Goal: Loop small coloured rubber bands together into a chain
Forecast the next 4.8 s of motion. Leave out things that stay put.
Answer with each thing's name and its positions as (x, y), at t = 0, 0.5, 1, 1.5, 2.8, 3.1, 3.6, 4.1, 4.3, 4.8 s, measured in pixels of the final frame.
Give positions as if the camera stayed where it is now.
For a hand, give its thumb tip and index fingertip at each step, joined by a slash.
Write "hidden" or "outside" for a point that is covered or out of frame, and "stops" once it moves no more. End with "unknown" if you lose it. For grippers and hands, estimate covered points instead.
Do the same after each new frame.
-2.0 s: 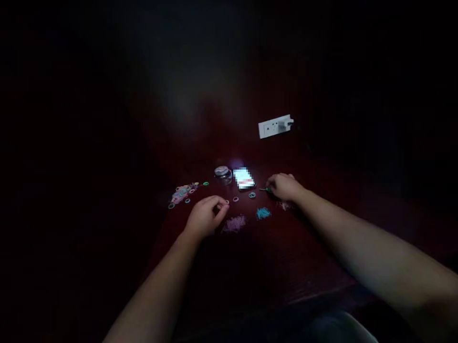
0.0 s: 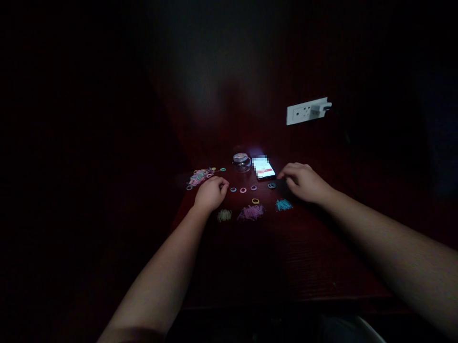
yellow rubber band: (255, 201) (246, 200) (238, 198) (250, 191) (231, 192) (231, 193) (231, 193) (231, 193) (231, 193) hidden
light blue rubber band: (233, 190) hidden hidden hidden (234, 190) hidden hidden hidden hidden (263, 196)
left hand: (227, 185)/(229, 186) (246, 205)/(258, 200) (235, 199)/(238, 199) (246, 189)/(248, 189) (229, 193)/(234, 189) (226, 191)/(236, 190) (226, 190)/(224, 190) (221, 191)/(221, 192) (221, 186)/(221, 189) (262, 198)/(263, 198)
right hand: (288, 178)/(279, 180) (287, 180)/(276, 182) (286, 181)/(277, 183) (279, 182)/(274, 184) (271, 190)/(278, 195) (272, 189)/(279, 196) (273, 186)/(280, 193) (288, 169)/(282, 173) (287, 170)/(282, 174) (263, 199)/(269, 202)

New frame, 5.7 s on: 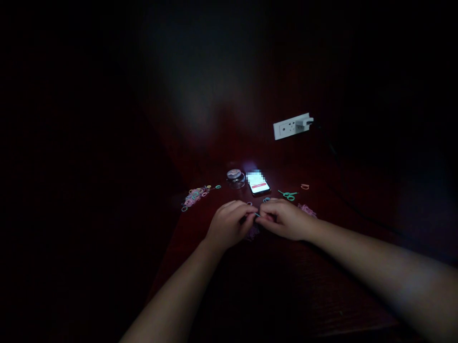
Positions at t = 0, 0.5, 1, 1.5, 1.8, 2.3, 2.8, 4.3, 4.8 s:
right hand: (257, 219)/(271, 224) (260, 215)/(260, 216) (262, 214)/(266, 216) (258, 222)/(264, 220) (259, 215)/(263, 216) (258, 218)/(266, 220) (258, 221)/(268, 224) (259, 212)/(261, 214) (260, 211)/(263, 216)

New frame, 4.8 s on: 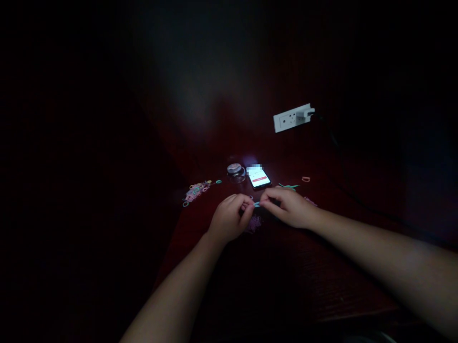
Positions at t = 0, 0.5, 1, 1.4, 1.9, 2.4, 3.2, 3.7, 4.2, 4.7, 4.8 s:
light blue rubber band: (257, 204) (257, 205) (258, 206) (256, 208) (257, 207) (256, 208) (263, 198) (266, 194) stops
left hand: (252, 206)/(252, 208) (253, 207)/(252, 208) (256, 210)/(255, 210) (254, 211)/(253, 211) (255, 211)/(255, 209) (255, 210)/(255, 211) (234, 200)/(236, 198) (229, 198)/(231, 197) (210, 203)/(206, 199) (211, 198)/(199, 196) (211, 198)/(198, 195)
right hand: (261, 203)/(264, 208) (263, 205)/(260, 207) (261, 208)/(263, 209) (260, 208)/(262, 211) (261, 207)/(261, 209) (262, 210)/(264, 212) (278, 187)/(276, 189) (273, 189)/(269, 191) (282, 188)/(274, 191) (274, 190)/(273, 195) (275, 190)/(274, 195)

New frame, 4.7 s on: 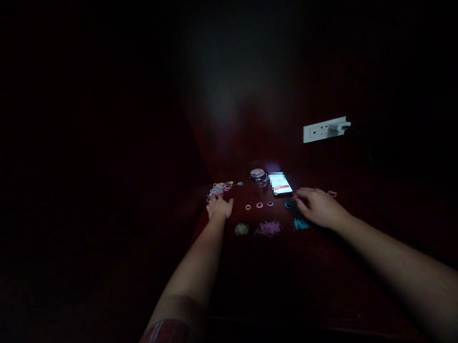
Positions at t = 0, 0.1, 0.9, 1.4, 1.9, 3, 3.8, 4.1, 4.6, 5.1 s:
pink rubber band: hidden hidden (217, 196) (258, 203) (275, 212) (277, 213) (277, 214) (278, 216) stops
left hand: (232, 199)/(221, 195) (232, 198)/(220, 194) (219, 199)/(220, 198) (259, 203)/(256, 201) (274, 214)/(273, 213) (272, 215)/(273, 213) (272, 214)/(272, 210) (260, 227)/(267, 217) (255, 232)/(264, 222) (252, 231)/(263, 224)
right hand: (296, 200)/(294, 204) (296, 200)/(294, 205) (298, 199)/(296, 203) (287, 208)/(283, 205) (280, 215)/(277, 214) (282, 215)/(282, 218) stops

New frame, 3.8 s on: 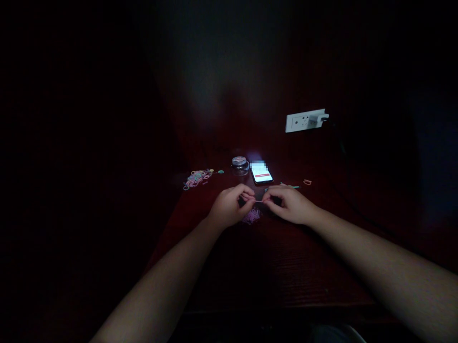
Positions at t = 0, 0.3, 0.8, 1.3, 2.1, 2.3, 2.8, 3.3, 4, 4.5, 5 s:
left hand: (253, 201)/(254, 198) (240, 215)/(248, 205) (235, 220)/(244, 210) (232, 220)/(244, 212) (253, 213)/(253, 207) (252, 211)/(254, 212) (248, 211)/(251, 212) (249, 208)/(250, 210) (251, 209)/(251, 209) (247, 207)/(247, 208) (245, 206)/(246, 208)
right hand: (265, 202)/(264, 206) (265, 203)/(265, 206) (265, 203)/(264, 206) (265, 204)/(265, 207) (263, 208)/(262, 212) (262, 208)/(261, 212) (262, 208)/(262, 212) (265, 204)/(264, 208) (261, 208)/(259, 211) (299, 187)/(301, 190) (310, 199)/(316, 200)

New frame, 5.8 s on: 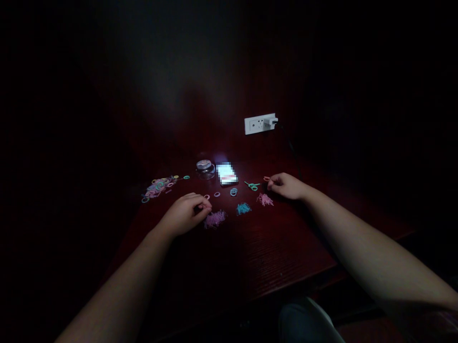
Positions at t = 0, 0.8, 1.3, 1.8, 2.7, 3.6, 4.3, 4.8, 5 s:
left hand: (208, 209)/(209, 210) (179, 198)/(171, 193) (180, 196)/(170, 194) (177, 196)/(172, 192) (213, 199)/(216, 197) (213, 200)/(214, 198) (213, 199)/(209, 198) stops
right hand: (269, 189)/(269, 192) (262, 180)/(264, 184) (262, 178)/(263, 181) (263, 177)/(264, 181) (223, 197)/(221, 195) (224, 199)/(222, 201) (224, 200)/(224, 201) stops

